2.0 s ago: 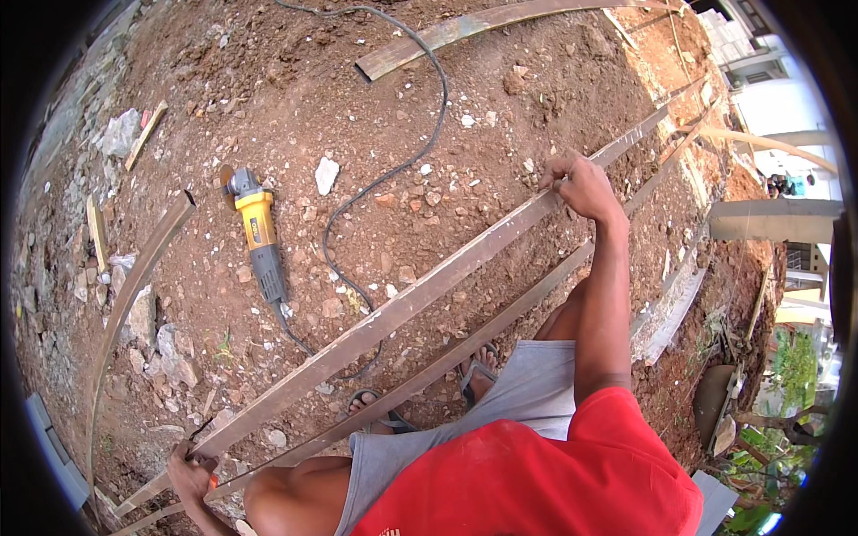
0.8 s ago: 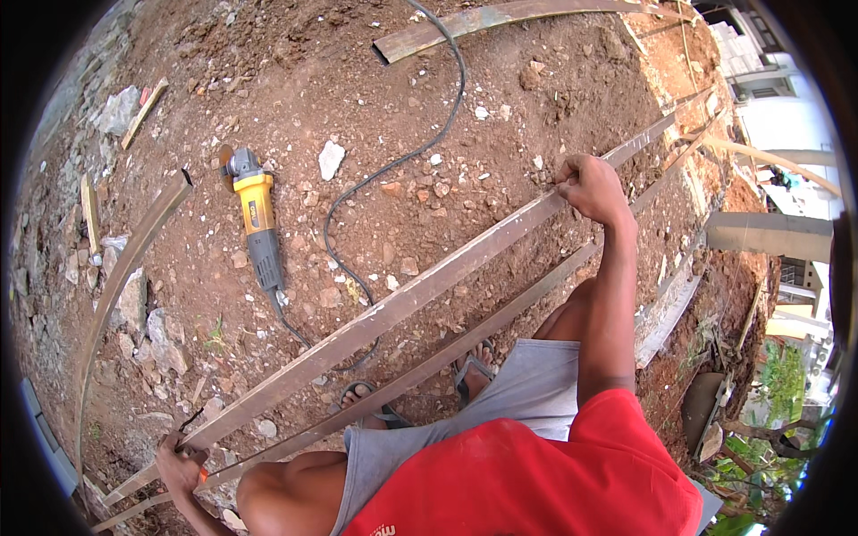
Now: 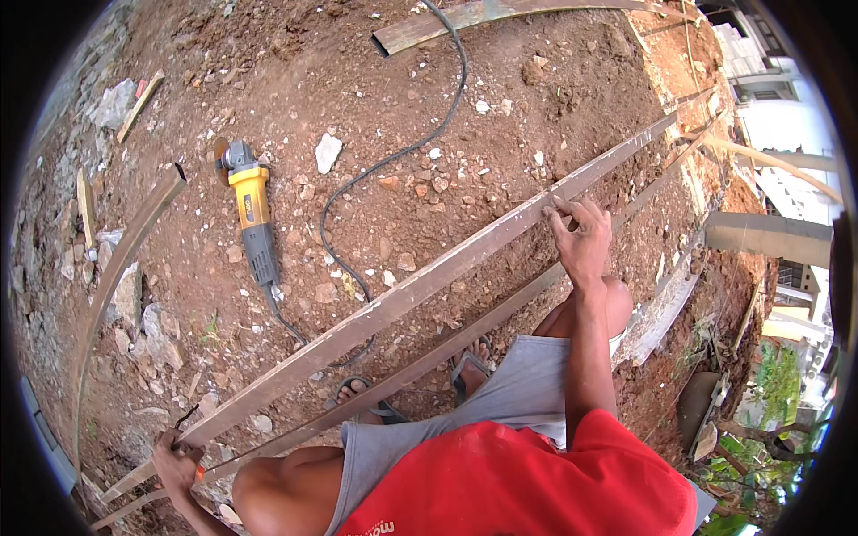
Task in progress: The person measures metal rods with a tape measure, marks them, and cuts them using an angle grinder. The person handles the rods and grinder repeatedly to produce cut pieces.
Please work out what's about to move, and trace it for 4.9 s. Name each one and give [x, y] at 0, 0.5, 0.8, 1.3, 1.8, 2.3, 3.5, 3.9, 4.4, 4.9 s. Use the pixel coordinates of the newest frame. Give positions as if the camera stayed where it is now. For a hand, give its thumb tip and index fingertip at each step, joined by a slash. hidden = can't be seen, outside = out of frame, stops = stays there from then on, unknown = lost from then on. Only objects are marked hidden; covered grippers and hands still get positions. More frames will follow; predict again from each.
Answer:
long brown metal tube with a pale strip tied along it: [389, 307] [391, 306] [389, 307] [388, 308] [389, 307] [389, 307] [389, 306] [389, 306] [388, 307] [415, 287]
right hand: [551, 214]/[558, 202] [577, 198]/[577, 188] [577, 185]/[579, 178] [570, 185]/[565, 178] [574, 182]/[572, 179] [562, 183]/[583, 190] [572, 195]/[580, 188] [566, 195]/[574, 187] [574, 184]/[574, 176] [569, 198]/[564, 184]

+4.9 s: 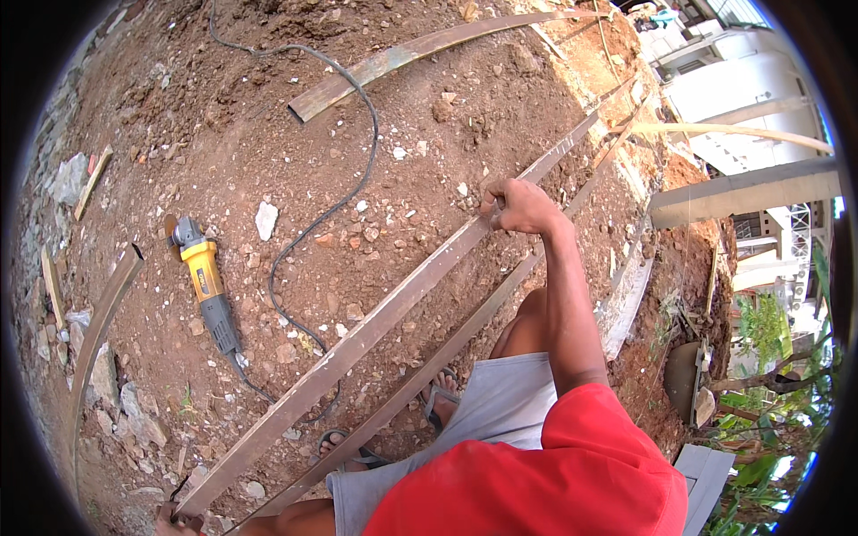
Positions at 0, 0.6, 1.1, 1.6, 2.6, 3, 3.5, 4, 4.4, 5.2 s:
long brown metal tube with a pale strip tied along it: [365, 335] [365, 335] [383, 360] [386, 357] [385, 359] [387, 356] [350, 353] [267, 424] [254, 446] [262, 427]
left hand: [192, 522]/[179, 512] [193, 517]/[179, 509] [208, 514]/[183, 507] [207, 517]/[182, 509] [207, 521]/[182, 512] [204, 528]/[190, 521] [197, 522]/[175, 518] [201, 513]/[183, 505] [197, 511]/[176, 496] [198, 510]/[177, 495]
right hand: [496, 222]/[490, 209] [479, 215]/[490, 215] [495, 250]/[505, 245] [501, 247]/[494, 246] [499, 246]/[490, 245] [500, 243]/[490, 239] [485, 213]/[475, 210] [489, 213]/[487, 211] [490, 259]/[488, 244] [476, 221]/[473, 213]

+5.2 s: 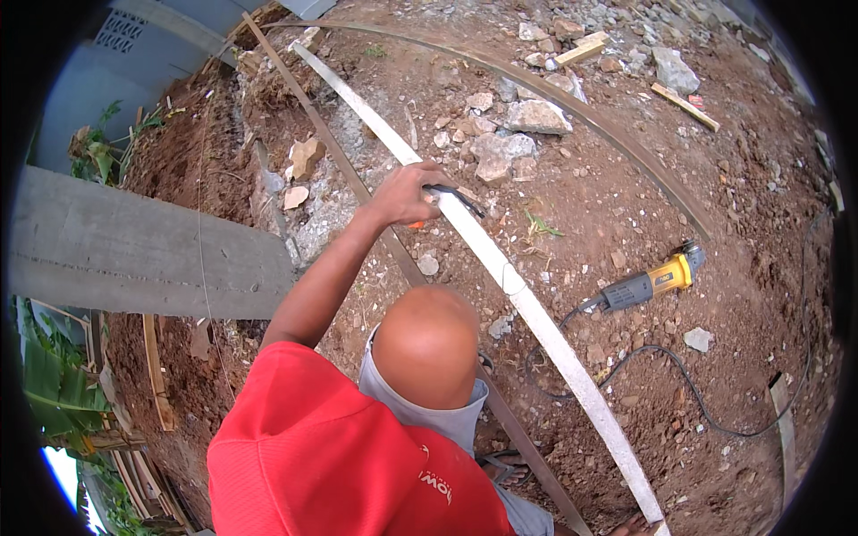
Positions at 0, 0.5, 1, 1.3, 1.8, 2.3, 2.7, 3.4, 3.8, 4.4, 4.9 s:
long brown metal tube with a pale strip tied along it: [542, 324] [540, 323] [550, 311] [553, 311] [624, 419] [619, 423] [622, 421] [624, 423] [629, 436] [627, 425] [608, 433]
orange tape measure with black strap: [417, 224] [420, 218] [424, 211] [419, 190] [399, 164] [405, 147] [411, 140] hidden hidden [419, 182] [412, 202]
left hand: [437, 210]/[452, 188] [438, 209]/[449, 186] [445, 209]/[455, 184] [451, 204]/[455, 181] [427, 168]/[432, 156] [429, 158]/[432, 147] [429, 157]/[436, 145] [434, 176]/[448, 155] [453, 199]/[468, 174] [447, 185]/[458, 169] [433, 203]/[441, 192]
right hand: [660, 513]/[662, 508] [664, 509]/[666, 508] [664, 519]/[659, 520] [671, 517]/[667, 521] [670, 507]/[667, 519] [665, 508]/[671, 515] [663, 507]/[674, 511] [667, 506]/[684, 511] outside [663, 511]/[661, 515] [656, 512]/[649, 524]

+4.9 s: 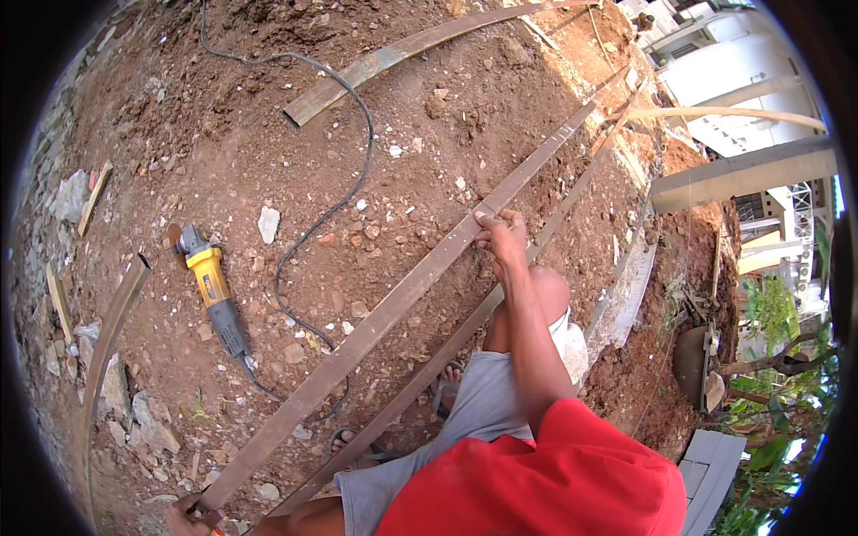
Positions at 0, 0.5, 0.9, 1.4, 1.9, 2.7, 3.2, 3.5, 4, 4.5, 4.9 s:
left hand: [210, 516]/[199, 506] [209, 514]/[198, 504] [211, 511]/[199, 503] [214, 512]/[201, 502] [214, 510]/[196, 496] [214, 503]/[199, 488] [214, 501]/[200, 484] [214, 502]/[200, 484] [213, 507]/[201, 487] [215, 511]/[198, 485] [214, 503]/[196, 479]

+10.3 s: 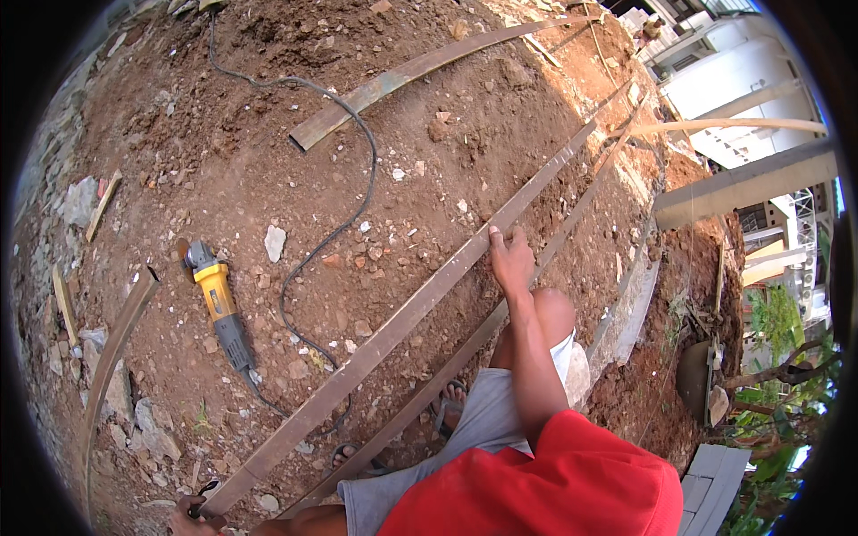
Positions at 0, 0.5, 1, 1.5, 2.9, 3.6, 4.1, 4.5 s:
long brown metal tube with a pale strip tied along it: [377, 347] [376, 348] [368, 355] [365, 359] [363, 362] stops
right hand: [493, 232]/[502, 239] [493, 230]/[499, 235] [496, 229]/[501, 230] [496, 224]/[497, 224] [490, 215]/[484, 207] [485, 217]/[487, 213] [482, 212]/[483, 210] [485, 213]/[479, 207]

